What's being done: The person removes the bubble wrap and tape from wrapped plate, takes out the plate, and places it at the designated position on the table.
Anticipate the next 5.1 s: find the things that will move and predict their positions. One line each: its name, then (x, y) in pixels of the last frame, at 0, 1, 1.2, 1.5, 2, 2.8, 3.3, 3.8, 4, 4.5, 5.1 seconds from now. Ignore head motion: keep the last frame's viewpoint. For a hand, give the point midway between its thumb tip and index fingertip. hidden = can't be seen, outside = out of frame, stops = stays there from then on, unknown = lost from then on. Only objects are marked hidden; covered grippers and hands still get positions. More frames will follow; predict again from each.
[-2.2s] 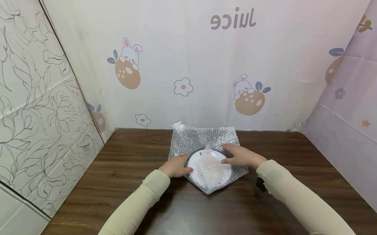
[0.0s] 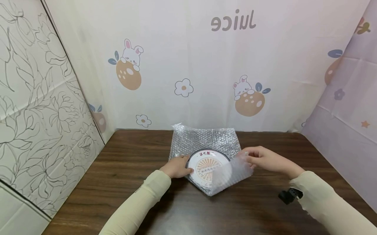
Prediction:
clear bubble wrap sheet: (209, 160) (209, 162) (211, 164) stops
right hand: (248, 160) (244, 187) (243, 191) (243, 199) (244, 197) (239, 168) (237, 174) stops

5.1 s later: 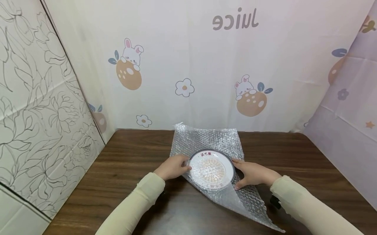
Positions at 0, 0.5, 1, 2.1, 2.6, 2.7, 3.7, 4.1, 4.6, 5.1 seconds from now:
clear bubble wrap sheet: (212, 168) (213, 169) (213, 170) (213, 174) (213, 176) (213, 176) (213, 180) stops
left hand: (196, 168) (193, 164) (189, 166) (182, 174) (188, 177) (189, 178) (193, 185) (193, 188) unknown

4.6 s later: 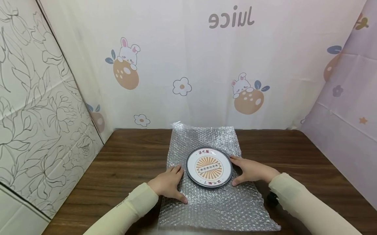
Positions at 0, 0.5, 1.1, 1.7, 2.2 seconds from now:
right hand: (236, 172) (234, 154) (232, 159) stops

